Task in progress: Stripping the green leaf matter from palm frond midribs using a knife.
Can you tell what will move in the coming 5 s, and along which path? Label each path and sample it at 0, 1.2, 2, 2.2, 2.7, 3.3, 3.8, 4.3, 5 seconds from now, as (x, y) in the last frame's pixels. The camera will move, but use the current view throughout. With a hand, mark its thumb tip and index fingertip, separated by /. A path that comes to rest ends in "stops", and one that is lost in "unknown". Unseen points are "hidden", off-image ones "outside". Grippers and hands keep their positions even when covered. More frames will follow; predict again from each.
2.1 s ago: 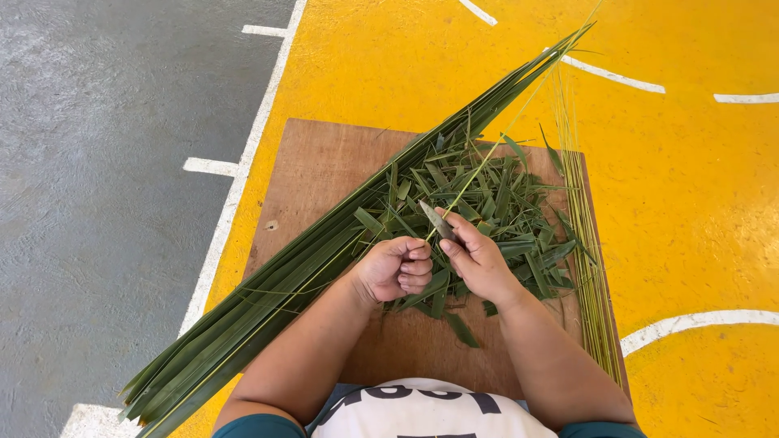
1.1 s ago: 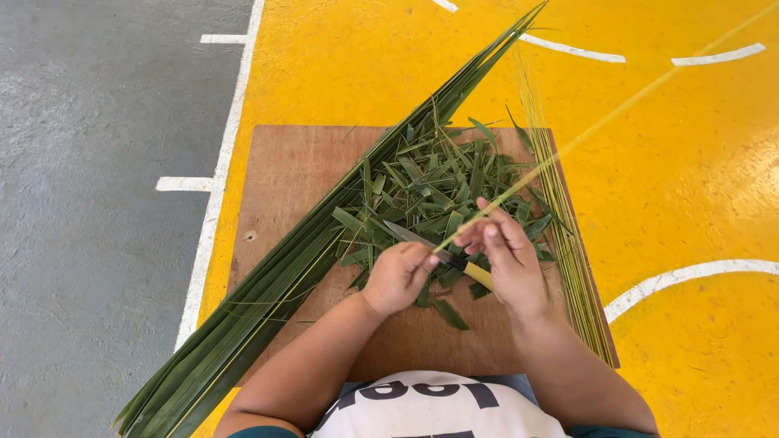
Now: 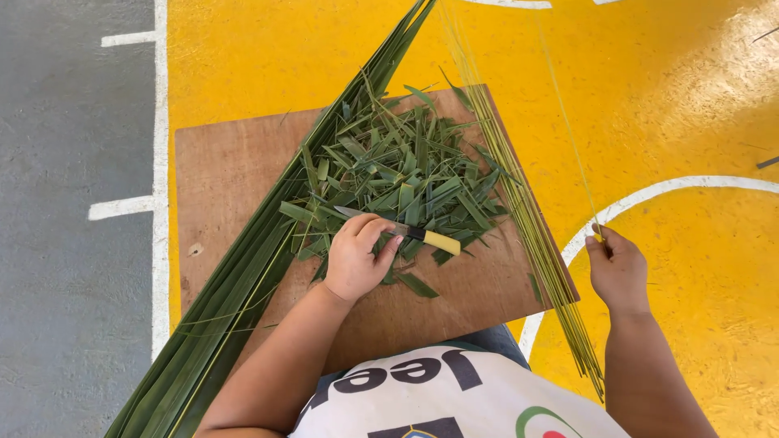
yellow-handled knife: (403, 230) (403, 230) (403, 230) (403, 230) (403, 230) (393, 240) (405, 235) (502, 175) (517, 131)
thin stripped palm midrib: (572, 136) (545, 185) (524, 212) (524, 212) hidden hidden hidden hidden hidden
long green palm leaflet: hidden hidden hidden hidden hidden (267, 211) (221, 202) (276, 228) (335, 232)
left hand: (399, 239)/(393, 229) (484, 200)/(461, 184) (320, 187)/(286, 153) (309, 194)/(290, 179) (262, 217)/(256, 217) (256, 220)/(252, 209) (228, 193)/(220, 181) (271, 228)/(267, 231) (196, 300)/(192, 308)
right hand: (590, 245)/(596, 233) (590, 283)/(585, 259) (573, 313)/(568, 286) (572, 313)/(570, 288) (452, 275)/(444, 245) (428, 256)/(423, 238) (433, 253)/(425, 226) (471, 201)/(466, 192) (498, 147)/(490, 130)

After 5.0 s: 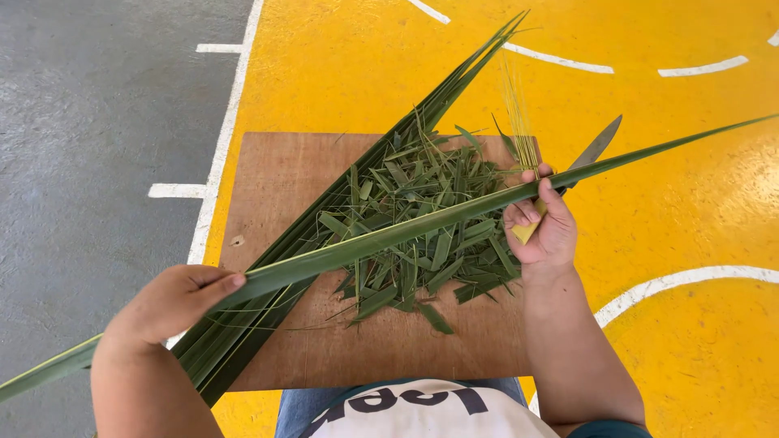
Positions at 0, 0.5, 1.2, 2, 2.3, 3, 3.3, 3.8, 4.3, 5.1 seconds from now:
yellow-handled knife: (572, 173) (454, 209) (474, 206) (474, 218) (473, 212) (438, 228) (434, 229) (441, 220) (440, 231) (433, 225)
long green palm leaflet: (377, 241) (399, 228) (391, 238) (364, 224) (370, 228) (355, 250) (360, 248) (368, 239) (370, 239) (363, 250)
left hand: (242, 282)/(235, 289) (394, 235)/(396, 224) (427, 228)/(422, 230) (400, 202)/(396, 190) (415, 212)/(407, 196) (416, 213)/(428, 211) (422, 213)/(430, 218) (436, 226)/(434, 214) (426, 223)/(426, 215) (426, 212)/(436, 218)
right hand: (548, 185)/(543, 168) (425, 219)/(429, 219) (437, 224)/(440, 215) (481, 211)/(464, 194) (465, 220)/(461, 198) (436, 238)/(441, 203) (433, 241)/(431, 205) (442, 234)/(446, 198) (436, 241)/(438, 204) (434, 236)/(432, 209)

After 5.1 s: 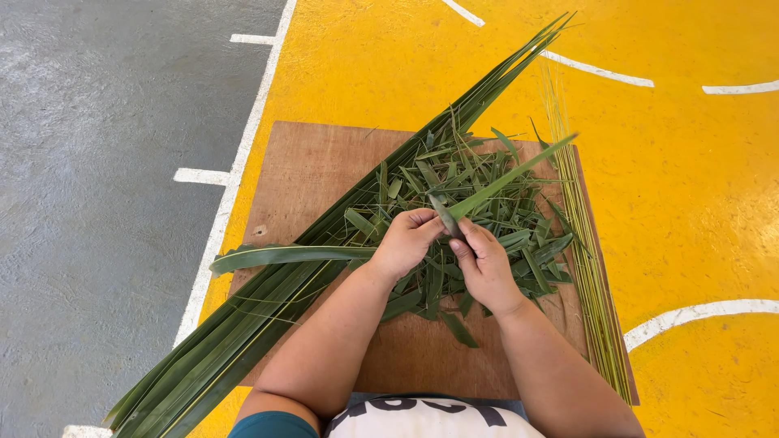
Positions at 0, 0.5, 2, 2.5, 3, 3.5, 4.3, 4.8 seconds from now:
yellow-handled knife: (455, 231) (461, 227) (450, 243) (455, 231) (505, 215) (497, 227) (454, 239) (447, 238)
long green palm leaflet: (380, 252) (380, 250) (372, 239) (377, 238) (373, 235) (376, 235) (364, 238) (368, 241)
left hand: (446, 218)/(455, 224) (446, 221)/(450, 231) (429, 222)/(436, 214) (445, 236)/(448, 221) (441, 224)/(444, 212) (452, 232)/(451, 220) (434, 212)/(425, 222) (438, 223)/(447, 215)
right hand: (453, 243)/(453, 215) (461, 236)/(466, 210) (449, 251)/(451, 213) (454, 240)/(448, 219) (500, 212)/(502, 192) (479, 224)/(479, 227) (455, 246)/(464, 208) (445, 247)/(439, 221)

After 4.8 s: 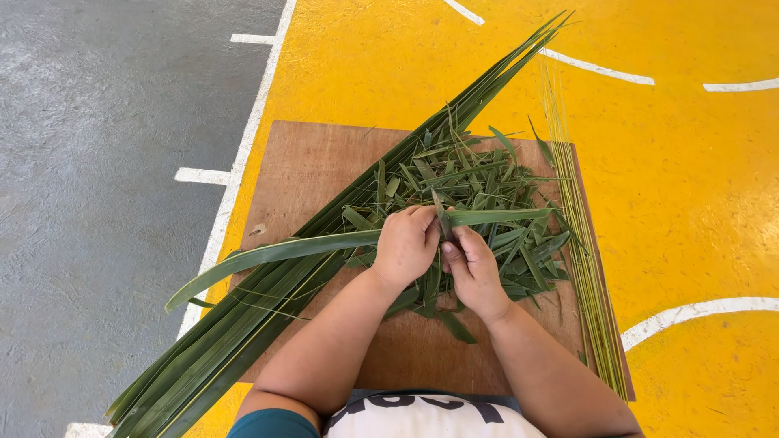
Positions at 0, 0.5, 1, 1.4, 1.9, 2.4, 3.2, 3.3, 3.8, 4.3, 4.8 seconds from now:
yellow-handled knife: (447, 236) (445, 236) (454, 231) (479, 215) (515, 206) (516, 204) (450, 230) (451, 229) (480, 217) (495, 209) (526, 217)
long green palm leaflet: (368, 238) (362, 251) (362, 248) (362, 245) (358, 239) stops
left hand: (437, 220)/(447, 212) (434, 221)/(442, 222) (432, 213)/(436, 222) (437, 218)/(437, 220) (430, 215)/(429, 216) (422, 211)/(418, 217) (434, 225)/(436, 215) (436, 225)/(437, 216) (437, 224)/(439, 212) (433, 223)/(438, 210) (429, 220)/(432, 207)
right hand: (444, 244)/(439, 219) (442, 247)/(447, 218) (450, 239)/(457, 206) (475, 223)/(486, 200) (509, 210)/(523, 185) (508, 212)/(520, 186) (450, 239)/(444, 228) (451, 239)/(445, 228) (475, 226)/(481, 209) (490, 216)/(499, 199) (515, 206)/(523, 188)

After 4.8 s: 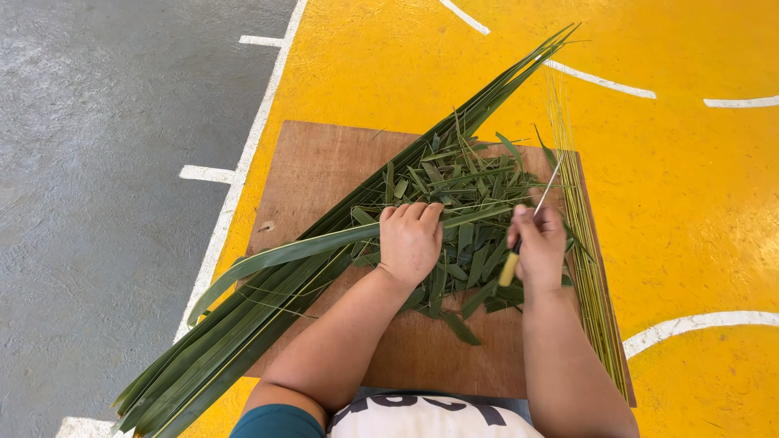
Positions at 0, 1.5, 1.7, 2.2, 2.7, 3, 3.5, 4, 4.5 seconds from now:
yellow-handled knife: (531, 220) (463, 243) (464, 236) (472, 227) (517, 204) (548, 201) (507, 242) (469, 255) (461, 240)
long green palm leaflet: (363, 232) (339, 248) (337, 254) (337, 253) (335, 251) (328, 249) (326, 247) (330, 249) (338, 247)
left hand: (436, 221)/(439, 207) (440, 213)/(430, 224) (440, 213)/(431, 225) (445, 216)/(433, 233) (440, 216)/(429, 231) (428, 208)/(415, 223) (419, 207)/(419, 207) (425, 214)/(425, 208) (437, 225)/(434, 222)
right hand: (520, 208)/(529, 191) (459, 242)/(454, 221) (459, 244)/(459, 211) (466, 236)/(473, 209) (513, 219)/(528, 189) (536, 208)/(539, 198) (522, 235)/(503, 182) (463, 247)/(463, 210) (460, 249)/(461, 217)

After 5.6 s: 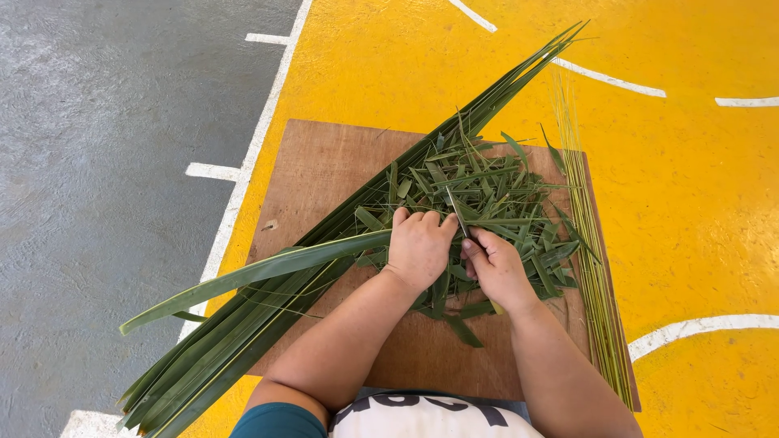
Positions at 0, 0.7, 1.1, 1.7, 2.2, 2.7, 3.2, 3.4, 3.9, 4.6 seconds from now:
yellow-handled knife: (467, 237) (506, 215) (522, 227) (458, 248) (461, 234) (466, 233) (547, 220) (536, 235) (524, 234) (470, 243)
left hand: (442, 235)/(453, 217) (439, 223)/(442, 216) (435, 221)/(436, 208) (441, 224)/(448, 208) (445, 232)/(448, 222) (446, 231)/(442, 227) (438, 224)/(438, 217) (441, 225)/(438, 219) (452, 235)/(450, 213) (430, 215)/(422, 217)
right hand: (464, 243)/(458, 235) (500, 221)/(507, 221) (514, 217)/(516, 203) (459, 248)/(453, 222) (461, 244)/(456, 232) (465, 240)/(467, 228) (547, 204)/(538, 205) (547, 208)/(538, 203) (512, 217)/(509, 218) (473, 246)/(476, 213)

